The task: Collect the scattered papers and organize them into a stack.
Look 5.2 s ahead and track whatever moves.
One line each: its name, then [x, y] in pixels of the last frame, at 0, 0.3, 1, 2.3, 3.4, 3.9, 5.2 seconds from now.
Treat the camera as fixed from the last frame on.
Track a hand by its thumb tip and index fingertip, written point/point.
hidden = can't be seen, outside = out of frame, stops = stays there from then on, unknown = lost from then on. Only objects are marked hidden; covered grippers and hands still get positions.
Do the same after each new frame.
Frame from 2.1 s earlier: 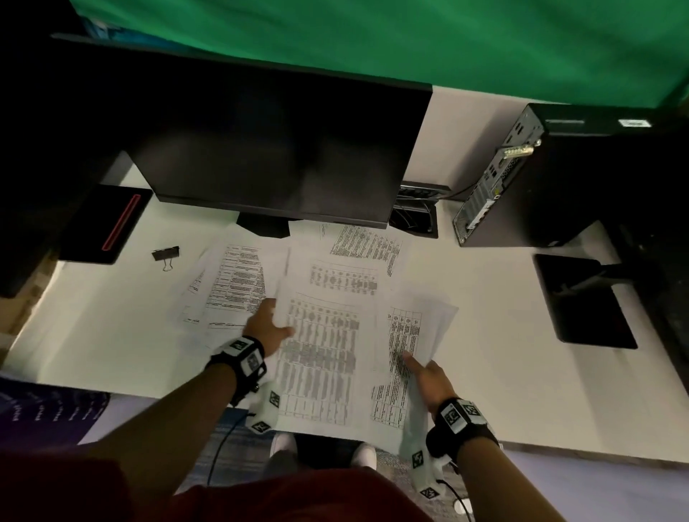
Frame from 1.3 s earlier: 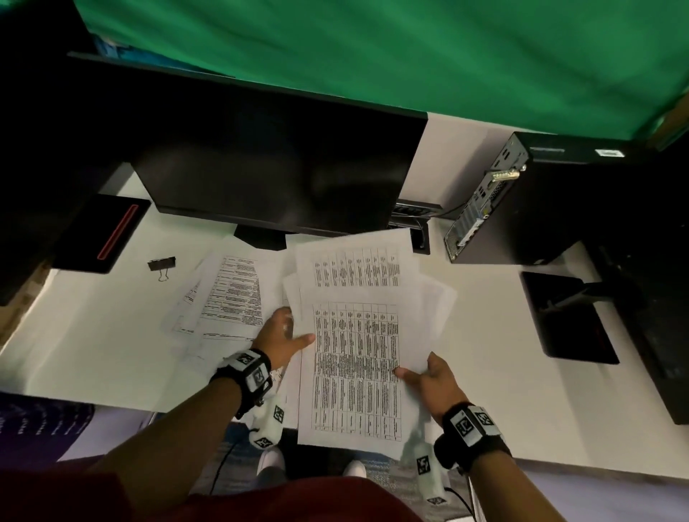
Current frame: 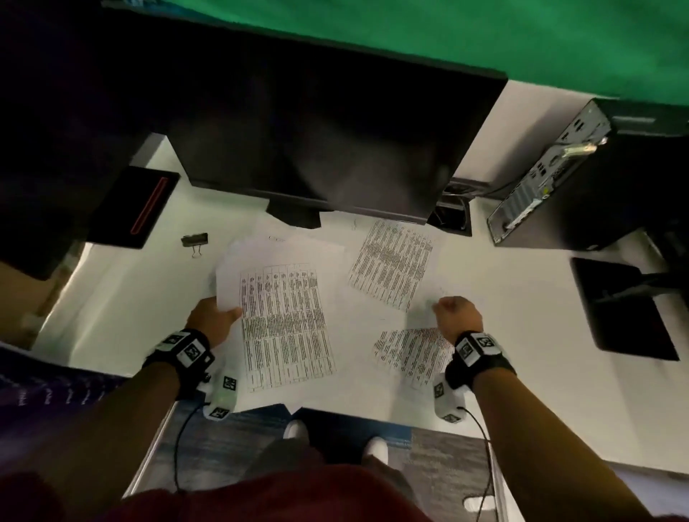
stack of printed papers: [285, 323] [285, 329] [288, 328] [286, 336] [281, 336] [310, 320] [374, 277]
small bunch of printed sheets: [391, 264] [391, 264] [409, 282] [369, 310] [381, 307] [320, 310] hidden
left hand: [242, 307]/[232, 305] [242, 315]/[234, 313] [244, 315]/[239, 314] [253, 307]/[253, 311] [258, 315]/[253, 304] [247, 289]/[253, 296] [317, 296]/[316, 274]
right hand: [433, 304]/[438, 303] [404, 284]/[446, 292] [436, 308]/[442, 308] [382, 355]/[386, 348] [431, 324]/[436, 318] [370, 315]/[376, 308] [384, 311]/[390, 293]

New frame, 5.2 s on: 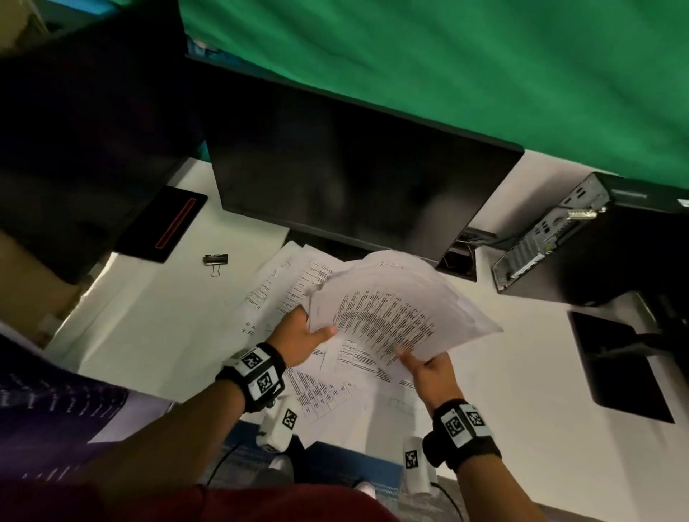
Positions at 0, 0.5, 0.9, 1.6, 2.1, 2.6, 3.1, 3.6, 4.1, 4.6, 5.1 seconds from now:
stack of printed papers: [390, 312] [452, 362] [448, 407] [444, 404] [439, 407] [444, 394] [443, 393] [443, 391] [443, 393] [452, 427] [443, 402]
left hand: [335, 325]/[335, 304] [328, 323]/[322, 305] [366, 338]/[340, 320] [364, 286]/[357, 272] [366, 302]/[365, 293] [402, 402]/[382, 385] [286, 328]/[231, 320] [305, 311]/[259, 308] [289, 271]/[298, 260] [400, 268]/[412, 262] [441, 287]/[455, 281]
right hand: [397, 346]/[403, 329] [466, 399]/[467, 400] [470, 434]/[476, 450] [466, 435]/[472, 445] [463, 426]/[462, 424] [462, 406]/[463, 410] [466, 419]/[476, 425] [459, 414]/[470, 427] [459, 414]/[476, 433] [458, 425]/[460, 422] [468, 432]/[468, 423]

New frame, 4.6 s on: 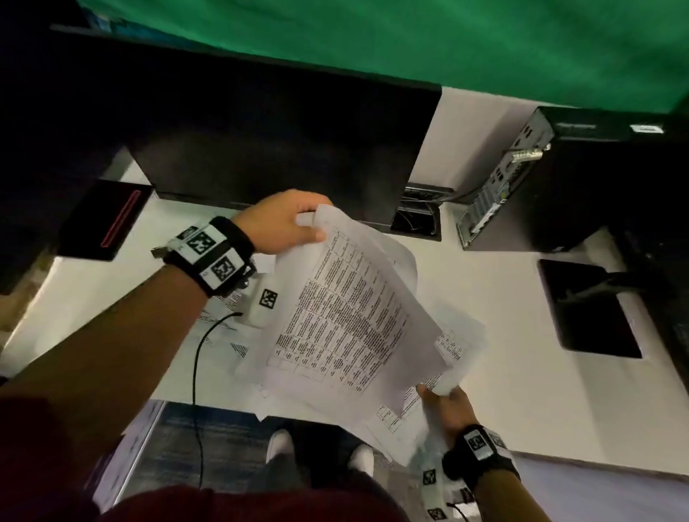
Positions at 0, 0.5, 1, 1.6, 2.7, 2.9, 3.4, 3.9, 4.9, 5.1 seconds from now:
stack of printed papers: [415, 387] [404, 365] [386, 363] [412, 369] [394, 361] [401, 374] [399, 359] [405, 365] [407, 369] [407, 372]
loose printed sheets: [238, 280] [238, 280] [238, 280] [238, 280] [238, 280] [238, 280] [238, 280] [277, 288] [288, 288] [291, 283]
left hand: [323, 236]/[335, 229] [379, 251]/[393, 243] [378, 287]/[369, 266] [326, 307]/[279, 285] [291, 263]/[291, 257] [318, 329]/[298, 325] [304, 336]/[296, 343] [256, 324]/[200, 302] [283, 316]/[248, 345] [270, 314]/[238, 323]
right hand: [419, 386]/[423, 382] [428, 391]/[430, 382] [424, 390]/[431, 378] [460, 403]/[459, 403] [434, 378]/[434, 380] [436, 375]/[435, 378] [426, 378]/[439, 374] [434, 381]/[449, 379] [439, 388]/[450, 386] [438, 387]/[453, 381]

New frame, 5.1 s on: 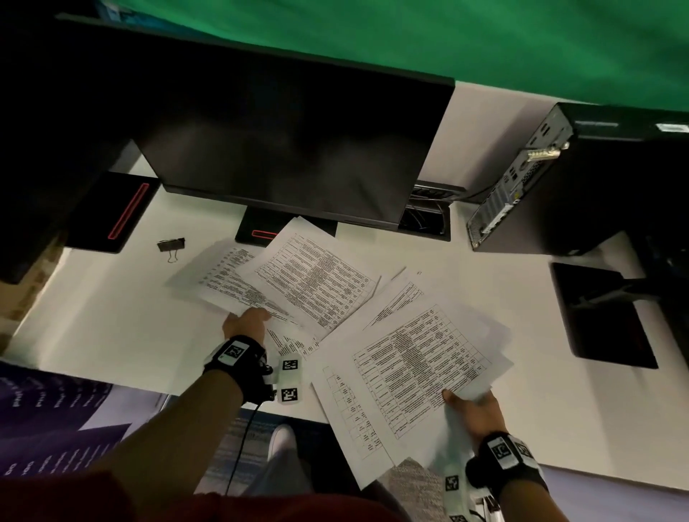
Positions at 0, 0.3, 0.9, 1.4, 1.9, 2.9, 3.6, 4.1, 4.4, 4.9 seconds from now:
stack of printed papers: [411, 373] [414, 372] [412, 372] [412, 372] [397, 370] [393, 377] [443, 391] [420, 391] [419, 391] [406, 380]
loose printed sheets: [293, 282] [297, 281] [291, 286] [308, 267] [277, 282] [292, 276] [299, 276] [329, 274] [332, 273] [255, 284]
left hand: [273, 311]/[242, 319] [277, 299]/[247, 331] [270, 310]/[247, 330] [288, 281]/[263, 308] [251, 286]/[232, 285] [267, 287]/[242, 293] [262, 283]/[230, 280] [282, 281]/[259, 275] [296, 280]/[273, 257] [211, 286]/[210, 268]
right hand: [442, 391]/[457, 385] [441, 390]/[457, 386] [442, 390]/[455, 388] [441, 393]/[458, 386] [431, 387]/[445, 376] [427, 390]/[439, 381] [477, 417]/[490, 408] [451, 410]/[466, 396] [450, 411]/[465, 396] [443, 403]/[453, 390]

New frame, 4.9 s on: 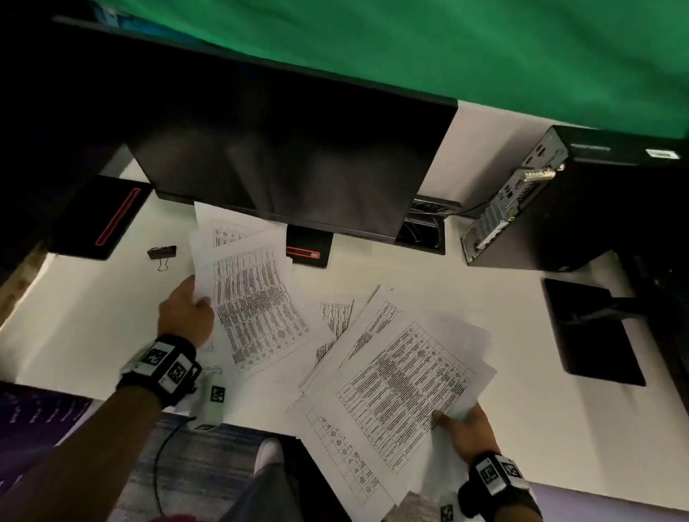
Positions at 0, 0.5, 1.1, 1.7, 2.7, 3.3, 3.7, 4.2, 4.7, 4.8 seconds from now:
stack of printed papers: [401, 396] [379, 389] [413, 382] [423, 383] [351, 379] [332, 373] [309, 385] [322, 371] [339, 361] [342, 362]
loose printed sheets: [256, 303] [275, 296] [361, 331] [249, 316] [276, 335] [262, 320] hidden hidden hidden hidden
left hand: [204, 299]/[203, 279] [232, 299]/[235, 301] [311, 329]/[321, 316] [194, 305]/[185, 290] [258, 342]/[238, 316] [242, 347]/[237, 327] [269, 363]/[264, 335] [275, 364]/[268, 329] [301, 353]/[296, 325] [302, 356]/[300, 326]
right hand: [437, 420]/[448, 406] [408, 404]/[420, 396] [420, 409]/[435, 412] [455, 401]/[471, 409] [398, 389]/[418, 386] [368, 381]/[384, 360] [341, 382]/[354, 357] [391, 381]/[423, 367] [381, 373]/[403, 364] [377, 376]/[410, 364]

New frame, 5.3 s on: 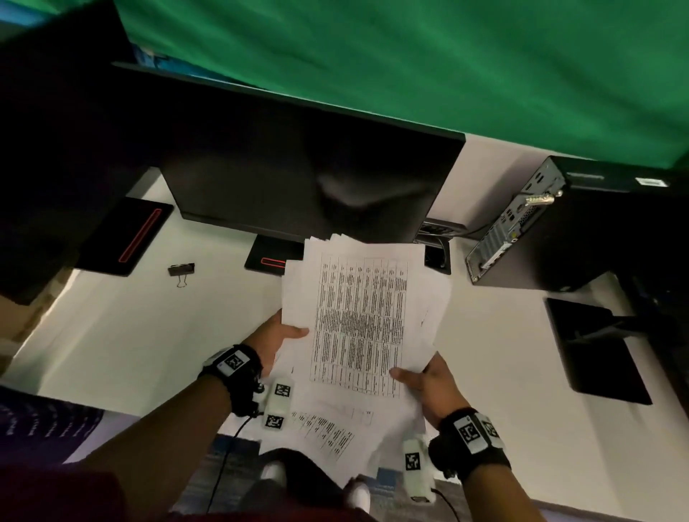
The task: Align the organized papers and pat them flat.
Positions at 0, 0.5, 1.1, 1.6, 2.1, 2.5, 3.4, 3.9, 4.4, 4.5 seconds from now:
stack of printed papers: [361, 339] [367, 277] [345, 281] [347, 293] [350, 295] [349, 299] [342, 285] stops
left hand: [308, 337]/[313, 314] [316, 293]/[311, 266] [293, 298]/[291, 270] [302, 296]/[290, 253] [307, 276]/[305, 256] [293, 290]/[296, 271] [309, 266]/[293, 233] [300, 221]/[292, 234] [279, 224]/[289, 225] [277, 220]/[290, 227]
right hand: [385, 376]/[393, 348] [392, 318]/[406, 298] [380, 326]/[392, 299] [374, 325]/[395, 294] [385, 310]/[388, 294] [392, 313]/[396, 295] [382, 282]/[413, 259] [400, 259]/[409, 253] [412, 255]/[403, 255] [413, 258]/[402, 261]

